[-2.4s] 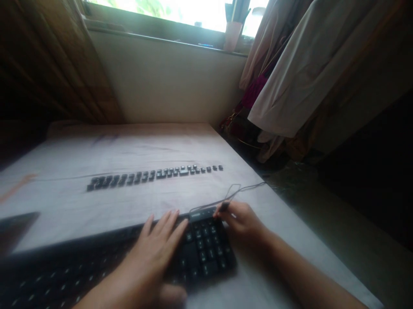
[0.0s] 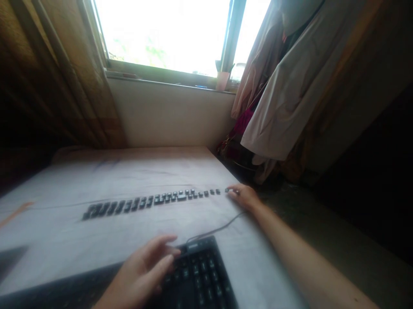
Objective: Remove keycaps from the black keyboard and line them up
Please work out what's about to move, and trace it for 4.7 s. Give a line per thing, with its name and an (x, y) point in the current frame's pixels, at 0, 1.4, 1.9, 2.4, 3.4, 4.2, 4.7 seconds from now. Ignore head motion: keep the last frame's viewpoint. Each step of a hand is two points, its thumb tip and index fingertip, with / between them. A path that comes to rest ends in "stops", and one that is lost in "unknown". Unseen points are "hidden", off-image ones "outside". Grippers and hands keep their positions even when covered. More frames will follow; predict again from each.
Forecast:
wire keycap puller with black handle: hidden hidden hidden (240, 200) (152, 272) outside outside
right hand: (230, 193)/(227, 190) (233, 194)/(225, 192) (228, 192)/(221, 190) (228, 197)/(226, 194) (137, 281)/(146, 272) outside outside

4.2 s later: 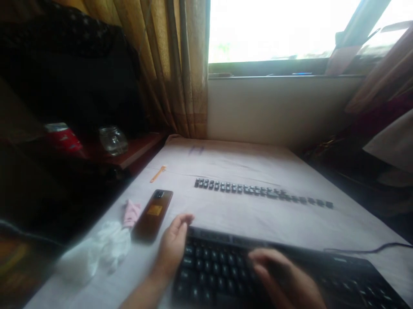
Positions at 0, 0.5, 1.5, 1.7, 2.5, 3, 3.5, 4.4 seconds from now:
wire keycap puller with black handle: (279, 271) (230, 235) (204, 249) (201, 251) (200, 245) (212, 233) (215, 237) (202, 261)
wide black keycap: hidden hidden hidden hidden hidden (188, 235) (197, 229) (199, 234)
left hand: (186, 223)/(190, 218) (189, 228)/(197, 226) (187, 227)/(196, 224) (187, 226)/(196, 224) (189, 227)/(198, 227) (189, 227)/(197, 227) (195, 242)/(198, 230) (192, 232)/(195, 227)
right hand: (258, 269)/(252, 260) (214, 238)/(216, 242) (195, 249)/(191, 245) (194, 248)/(191, 243) (193, 241)/(190, 241) (202, 240)/(198, 236) (206, 235)/(204, 232) (211, 235)/(206, 236)

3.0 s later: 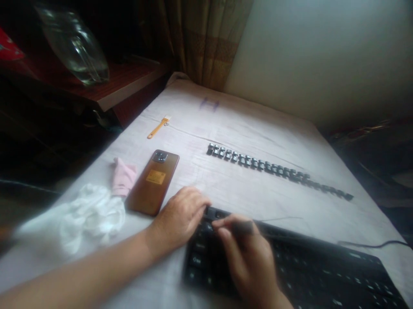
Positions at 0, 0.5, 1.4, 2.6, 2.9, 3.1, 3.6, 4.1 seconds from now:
wire keycap puller with black handle: (242, 227) (258, 237) (255, 250) stops
wide black keycap: (209, 226) (222, 221) (221, 222) (219, 205) (219, 169) (209, 164) (207, 158) (208, 159)
left hand: (203, 207)/(212, 208) (215, 231)/(220, 217) (209, 216)/(214, 210) (207, 218)/(211, 203) (207, 211)/(210, 207) (207, 210)/(210, 210) (207, 210)/(210, 211) (203, 209)/(211, 208)
right hand: (225, 231)/(222, 227) (237, 230)/(233, 226) (239, 227)/(227, 223) (232, 208)/(223, 204) (225, 174)/(220, 170) (215, 167)/(211, 164) (213, 162)/(209, 158) (218, 163)/(215, 158)

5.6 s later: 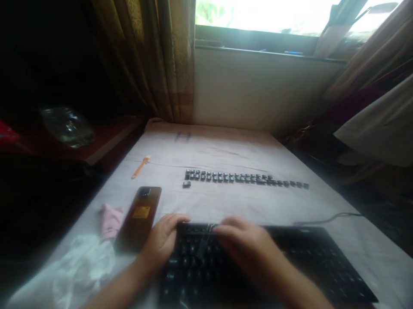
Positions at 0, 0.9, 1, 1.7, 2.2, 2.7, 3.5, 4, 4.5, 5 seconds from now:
wire keycap puller with black handle: (203, 246) (195, 258) (193, 249) (199, 235) (189, 244) (189, 243) (213, 226) (212, 241) (216, 265) (215, 257)
small black keycap: hidden hidden hidden hidden hidden hidden (189, 235) (193, 235) (196, 241) (199, 240)
left hand: (176, 228)/(188, 224) (176, 227)/(188, 223) (176, 228)/(189, 223) (175, 227)/(188, 224) (175, 229)/(188, 224) (175, 231)/(189, 225) (183, 232)/(192, 226) (193, 239)/(194, 235) (189, 237)/(189, 231) (187, 236)/(193, 226)
right hand: (227, 236)/(215, 235) (213, 237)/(207, 242) (214, 234)/(208, 240) (197, 244)/(193, 244) (183, 253)/(181, 257) (183, 250)/(182, 255) (206, 230)/(202, 231) (202, 239)/(195, 237) (213, 248)/(205, 248) (214, 250)/(208, 250)

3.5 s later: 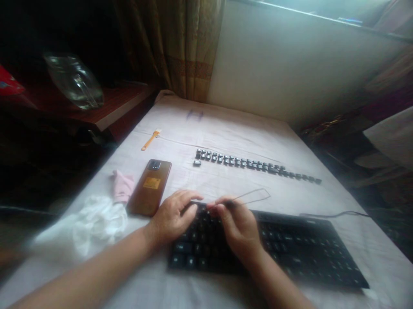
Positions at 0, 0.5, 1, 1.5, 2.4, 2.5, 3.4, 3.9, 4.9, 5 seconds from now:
wire keycap puller with black handle: (227, 203) (226, 217) (223, 238) (222, 231) stops
small black keycap: (205, 209) (207, 209) (207, 216) (208, 215) (203, 206) (202, 203) (205, 164) stops
left hand: (193, 206)/(203, 201) (203, 213)/(204, 209) (199, 210)/(199, 205) (196, 210)/(202, 202) (196, 209)/(206, 203) (196, 209)/(206, 202) (193, 203)/(201, 191) stops
right hand: (220, 206)/(216, 207) (216, 214)/(210, 210) (223, 223)/(214, 223) (224, 225)/(217, 225) (209, 204)/(205, 205) (209, 204)/(206, 206) (207, 165)/(205, 162) (206, 166)/(203, 160) (221, 181)/(215, 182) (225, 197)/(213, 195)

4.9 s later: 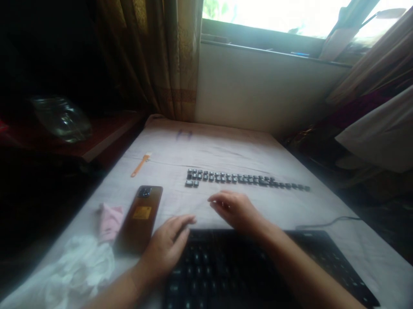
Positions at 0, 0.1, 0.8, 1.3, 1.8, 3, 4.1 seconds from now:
wire keycap puller with black handle: (219, 262) (219, 262) (211, 266) (239, 214) (220, 234) (211, 249) (223, 241)
small black keycap: hidden hidden hidden hidden hidden (194, 256) (207, 250)
left hand: (186, 231)/(194, 219) (185, 230)/(194, 219) (186, 229)/(194, 218) (187, 230)/(194, 218) (185, 229)/(195, 220) (186, 230)/(195, 222) (204, 254)/(202, 247)
right hand: (213, 203)/(208, 204) (219, 221)/(207, 221) (221, 240)/(217, 244) (231, 222)/(226, 217) (211, 243)/(207, 240) (203, 255)/(196, 258) (216, 245)/(207, 247)

